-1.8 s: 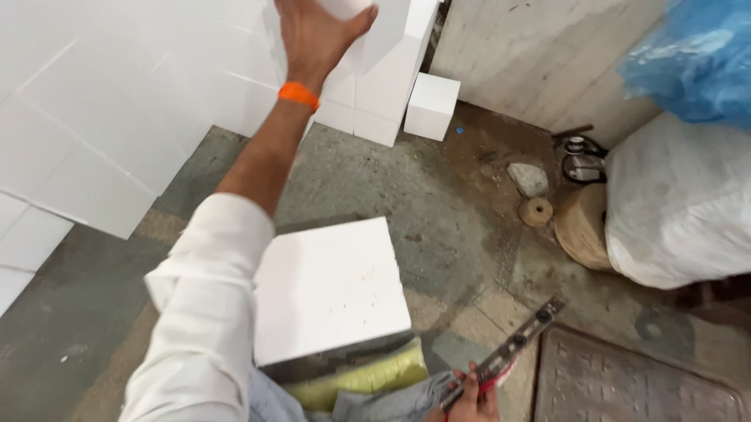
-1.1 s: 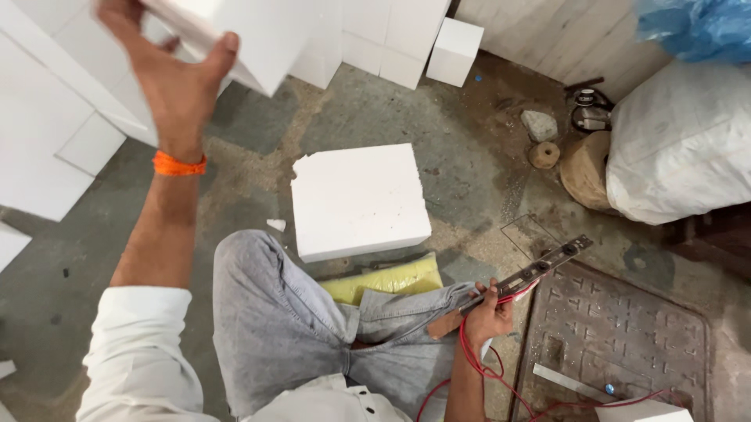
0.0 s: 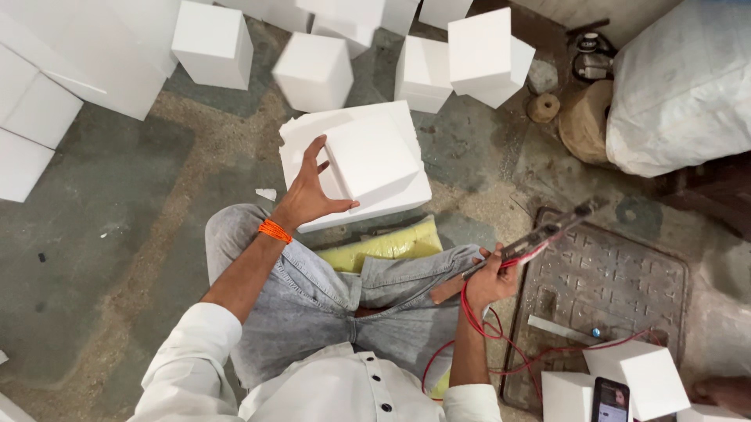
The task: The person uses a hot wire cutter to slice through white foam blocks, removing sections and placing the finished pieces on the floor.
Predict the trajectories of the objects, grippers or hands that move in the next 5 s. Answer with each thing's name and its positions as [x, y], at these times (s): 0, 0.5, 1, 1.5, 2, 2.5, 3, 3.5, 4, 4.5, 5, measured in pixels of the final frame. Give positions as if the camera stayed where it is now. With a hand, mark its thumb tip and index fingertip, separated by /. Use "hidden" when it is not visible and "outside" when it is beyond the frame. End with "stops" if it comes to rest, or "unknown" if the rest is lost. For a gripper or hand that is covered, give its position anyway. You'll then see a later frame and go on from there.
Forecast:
hot wire cutter with red cable: [530, 244] [467, 175] [449, 163] [543, 181] [524, 190] [440, 160] [431, 163] [423, 165] [413, 170] [400, 172] [387, 176]
right hand: [499, 253]/[501, 245] [466, 226]/[465, 216] [450, 216]/[449, 210] [526, 224]/[523, 213] [514, 224]/[510, 215] [445, 215]/[444, 212] [439, 219]/[439, 215] [432, 221]/[433, 217] [421, 227]/[425, 225] [410, 232]/[413, 228] [401, 237]/[402, 229]

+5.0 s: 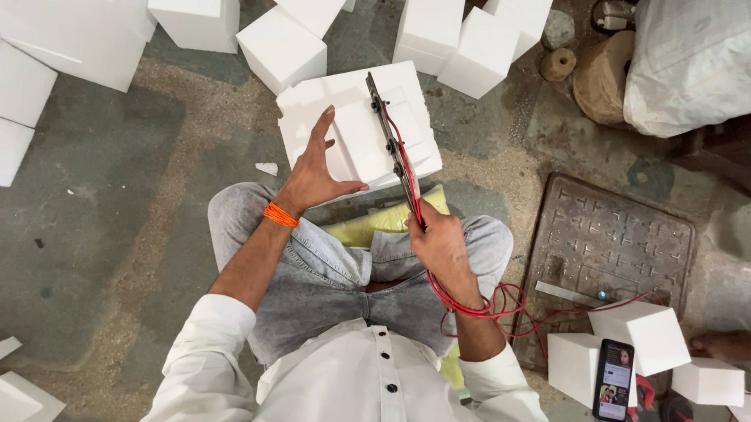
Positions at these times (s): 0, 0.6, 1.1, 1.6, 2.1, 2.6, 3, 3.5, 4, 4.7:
hot wire cutter with red cable: [393, 150] [380, 155] [370, 158] [362, 162] [426, 139] [531, 192] [536, 188] [536, 190] [537, 191] [523, 200]
white foam block: [377, 141] [378, 141] [380, 141] [380, 141] [377, 136] [377, 136] [377, 136] [377, 136] [377, 136] [173, 151]
small white foam piece: hidden hidden hidden hidden [371, 131] [310, 162] [276, 138] [596, 218] hidden hidden
left hand: [366, 190]/[326, 107] [367, 191]/[327, 108] [367, 191]/[327, 108] [368, 193]/[317, 102] [330, 138]/[271, 100] [305, 197]/[274, 139] [287, 167]/[233, 133] [492, 228]/[484, 202] [418, 193]/[412, 165] [111, 161]/[95, 132]
right hand: [410, 214]/[411, 206] [399, 221]/[400, 214] [391, 226]/[393, 216] [384, 230]/[386, 222] [413, 221]/[412, 209] [505, 210]/[506, 202] [505, 210]/[505, 202] [510, 210]/[509, 203] stops

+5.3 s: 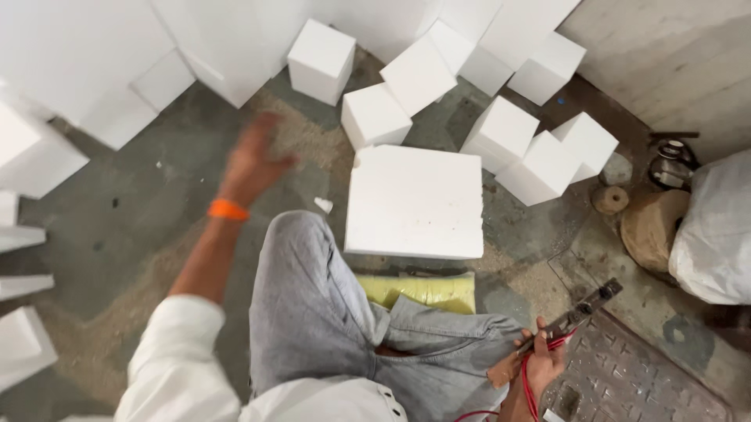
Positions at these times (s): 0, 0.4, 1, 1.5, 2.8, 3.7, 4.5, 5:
hot wire cutter with red cable: [566, 326] [565, 305] [567, 312] [574, 313] [565, 262] [505, 233] [489, 233] [476, 231]
white foam block: [375, 116] [377, 111] [330, 115] [437, 196] [454, 215] stops
left hand: [295, 158]/[278, 117] [378, 144]/[359, 95] [328, 126]/[278, 95] [416, 222]/[401, 153] [424, 260]/[425, 188] [422, 259]/[416, 178] stops
right hand: [543, 330]/[548, 321] [539, 317]/[545, 309] [540, 319]/[543, 312] [544, 325]/[548, 318] [532, 309]/[530, 304] [494, 300]/[493, 292] [479, 300]/[478, 290] [466, 301]/[466, 291]

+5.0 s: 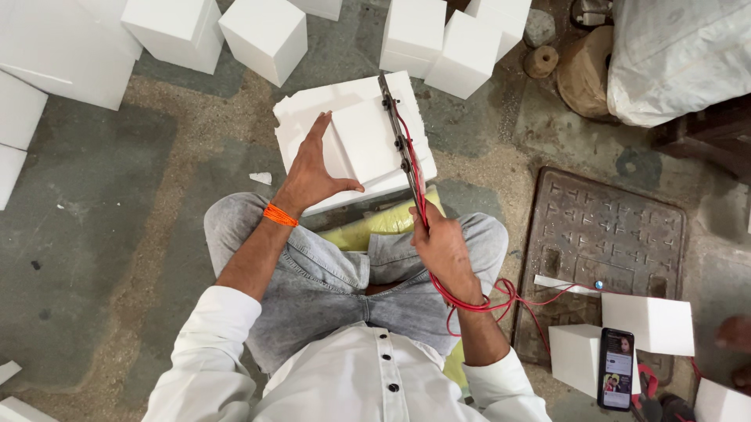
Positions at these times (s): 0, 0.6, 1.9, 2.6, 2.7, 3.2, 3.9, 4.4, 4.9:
hot wire cutter with red cable: [402, 145] [388, 150] [356, 158] [534, 168] [525, 177] [526, 176] [529, 184] [521, 184] [512, 185]
white foam block: [375, 142] [376, 142] [377, 136] [390, 148] [390, 148] [390, 148] [390, 148] [365, 166] outside
small white foam piece: hidden hidden hidden [323, 161] [312, 171] [170, 109] hidden hidden hidden
left hand: [363, 193]/[322, 113] [362, 193]/[323, 115] [362, 190]/[318, 107] [307, 210]/[271, 125] [309, 206]/[273, 133] [160, 175]/[163, 147] [435, 228]/[439, 191] [345, 171]/[330, 145] outside
right hand: [416, 217]/[414, 209] [404, 224]/[401, 213] [381, 231]/[380, 220] [499, 204]/[495, 194] [494, 207]/[490, 200] [493, 207]/[488, 201] [497, 211]/[490, 205] [492, 210]/[486, 203] [486, 208]/[481, 202]

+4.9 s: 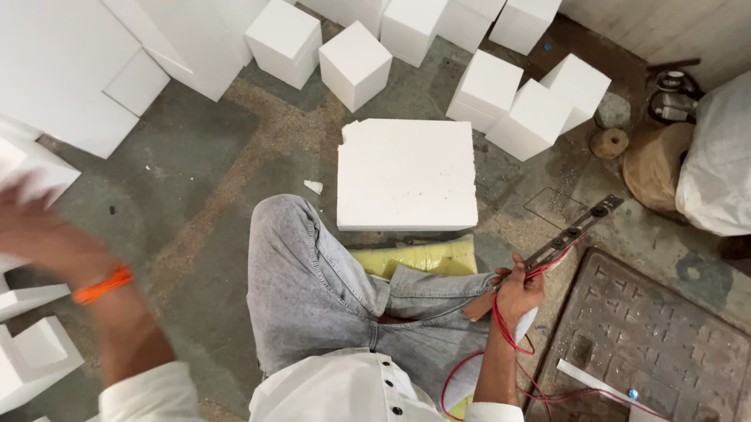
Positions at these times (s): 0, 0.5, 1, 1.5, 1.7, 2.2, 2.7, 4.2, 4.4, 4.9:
hot wire cutter with red cable: [554, 249] [558, 238] [555, 234] [545, 246] [544, 240] [493, 179] [478, 175] [446, 180] [441, 179] [431, 180]
white foam block: [354, 64] [357, 47] [361, 43] [414, 155] [421, 174] stops
left hand: [49, 156]/[28, 149] [353, 90]/[322, 43] [362, 81]/[322, 27] [389, 203]/[370, 124] [393, 219]/[378, 142] [396, 219]/[377, 135] stops
right hand: [520, 265]/[517, 258] [524, 254]/[519, 247] [521, 252]/[516, 244] [516, 263]/[511, 257] [518, 268]/[516, 261] [489, 249]/[486, 240] [477, 241]/[476, 233] [450, 250]/[449, 239] [445, 252]/[445, 242] [435, 252]/[436, 243]

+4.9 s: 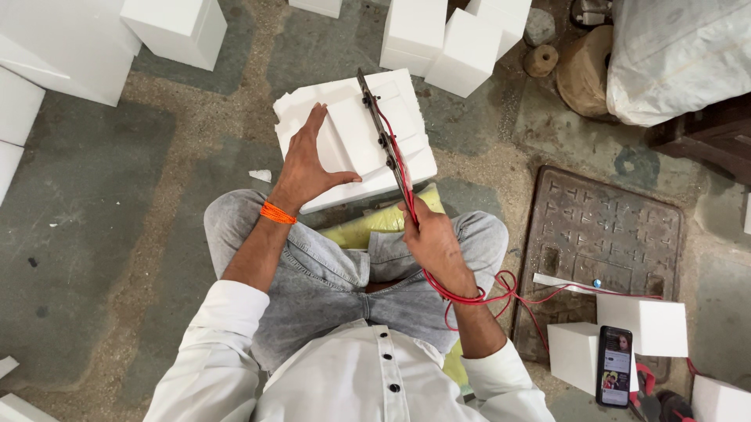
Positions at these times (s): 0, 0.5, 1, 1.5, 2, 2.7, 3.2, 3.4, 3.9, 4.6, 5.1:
hot wire cutter with red cable: [385, 141] [375, 145] [365, 148] [355, 154] [360, 149] [530, 169] [524, 184] [528, 181] [526, 183] [512, 189] [512, 174]
small white foam piece: hidden hidden hidden hidden [377, 128] [292, 171] [221, 55] [733, 326] hidden hidden hidden
right hand: [405, 213]/[403, 203] [396, 218]/[395, 206] [389, 222]/[388, 210] [384, 227]/[382, 214] [388, 228]/[381, 213] [496, 205]/[494, 197] [495, 208]/[489, 202] [497, 207]/[492, 201] [494, 212]/[489, 205] [485, 210]/[479, 203] [483, 199]/[478, 191]

